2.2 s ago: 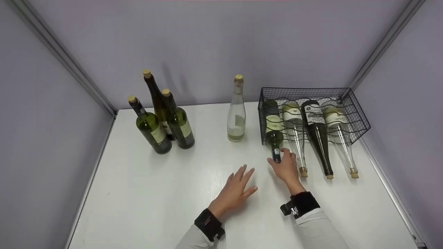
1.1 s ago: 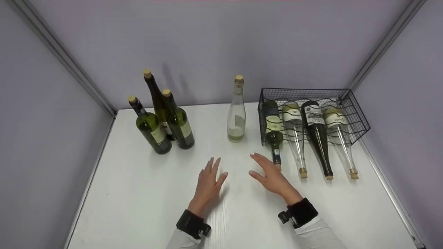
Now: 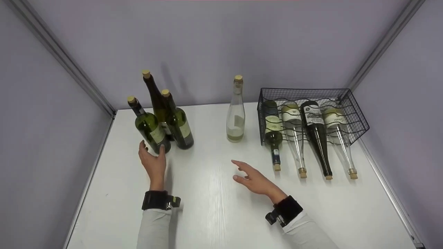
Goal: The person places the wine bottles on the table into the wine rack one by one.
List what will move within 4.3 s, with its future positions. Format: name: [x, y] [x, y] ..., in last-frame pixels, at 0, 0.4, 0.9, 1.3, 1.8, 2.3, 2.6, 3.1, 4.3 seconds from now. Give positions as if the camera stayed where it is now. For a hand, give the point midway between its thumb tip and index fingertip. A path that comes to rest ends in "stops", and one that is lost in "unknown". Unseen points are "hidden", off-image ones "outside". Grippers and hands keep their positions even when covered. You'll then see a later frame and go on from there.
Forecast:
green wine bottle with cream label: [150, 128] [150, 128] [149, 127] [149, 128] [154, 133] [165, 137] [180, 141] [196, 151] [211, 161]
left hand: [151, 143] [147, 131] [149, 126] [151, 127] [156, 132] [166, 137] [177, 137] [197, 146] [215, 158]
right hand: [232, 169] [229, 169] [230, 169] [231, 168] [232, 168] [233, 167] [234, 163] [238, 159] [231, 176]

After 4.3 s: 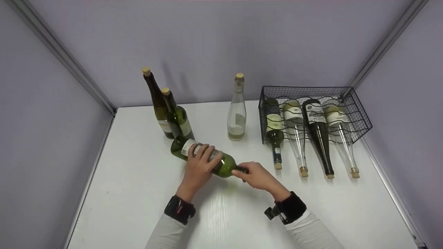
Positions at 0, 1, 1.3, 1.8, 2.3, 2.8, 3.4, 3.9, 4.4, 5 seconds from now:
green wine bottle with cream label: [212, 159] [225, 159] [235, 159] [249, 155] [261, 145] [282, 136] [297, 131] [314, 128] [333, 124] [352, 120]
left hand: [216, 157] [227, 160] [229, 163] [231, 165] [236, 169] [238, 169] [244, 170] [254, 170] unknown
right hand: [232, 174] [247, 174] [256, 176] [269, 173] [279, 169] [295, 165] [304, 161] [317, 157] [333, 153] [352, 145]

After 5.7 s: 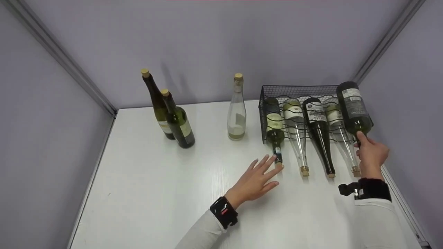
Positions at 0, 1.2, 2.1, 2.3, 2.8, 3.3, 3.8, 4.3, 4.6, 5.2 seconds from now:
right hand: [361, 133] [365, 133] [366, 134] [365, 134] [365, 139] [366, 136] [366, 134] [359, 134] [341, 140] [300, 148]

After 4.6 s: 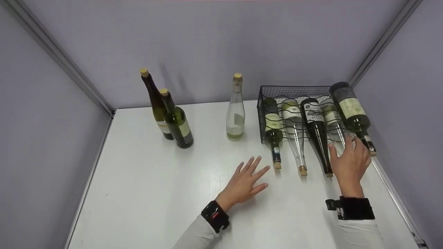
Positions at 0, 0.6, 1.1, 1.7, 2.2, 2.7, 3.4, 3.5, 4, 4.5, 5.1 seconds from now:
clear glass wine bottle with cork: [235, 114] [235, 114] [235, 114] [235, 114] [236, 114] [237, 119] [240, 125] [239, 127] [244, 135] [245, 145] [241, 147]
left hand: [268, 176] [240, 157] [229, 138] [231, 119] [234, 112] [237, 117] [242, 126] [241, 126] [245, 134] [247, 145] [245, 149]
right hand: [339, 140] [298, 147] [270, 151] [256, 152] [256, 153] [256, 153] [257, 151] [257, 151] [258, 151] [263, 151] [255, 162]

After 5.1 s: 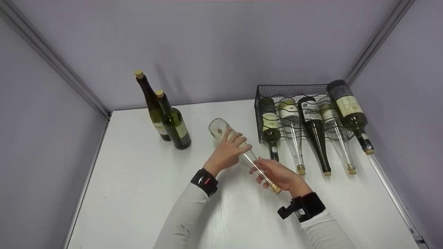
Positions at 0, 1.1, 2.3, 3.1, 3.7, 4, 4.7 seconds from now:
clear glass wine bottle with cork: [238, 147] [241, 145] [261, 133] [297, 124] [320, 122] [322, 120] [323, 116]
left hand: [243, 149] [242, 150] [261, 155] [272, 162] [275, 164] [276, 165] [281, 165]
right hand: [253, 162] [252, 167] [271, 158] [299, 149] [323, 142] [328, 139] [329, 133]

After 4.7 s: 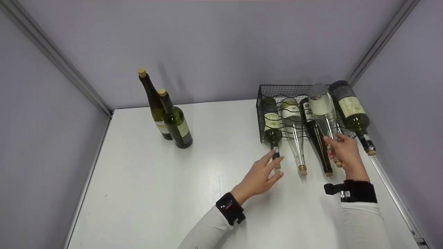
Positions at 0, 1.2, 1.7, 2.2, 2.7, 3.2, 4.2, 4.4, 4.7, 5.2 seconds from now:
right hand: [331, 134] [334, 129] [332, 132] [332, 133] [330, 133] [328, 131] [289, 151] [282, 154] [269, 158] [255, 160]

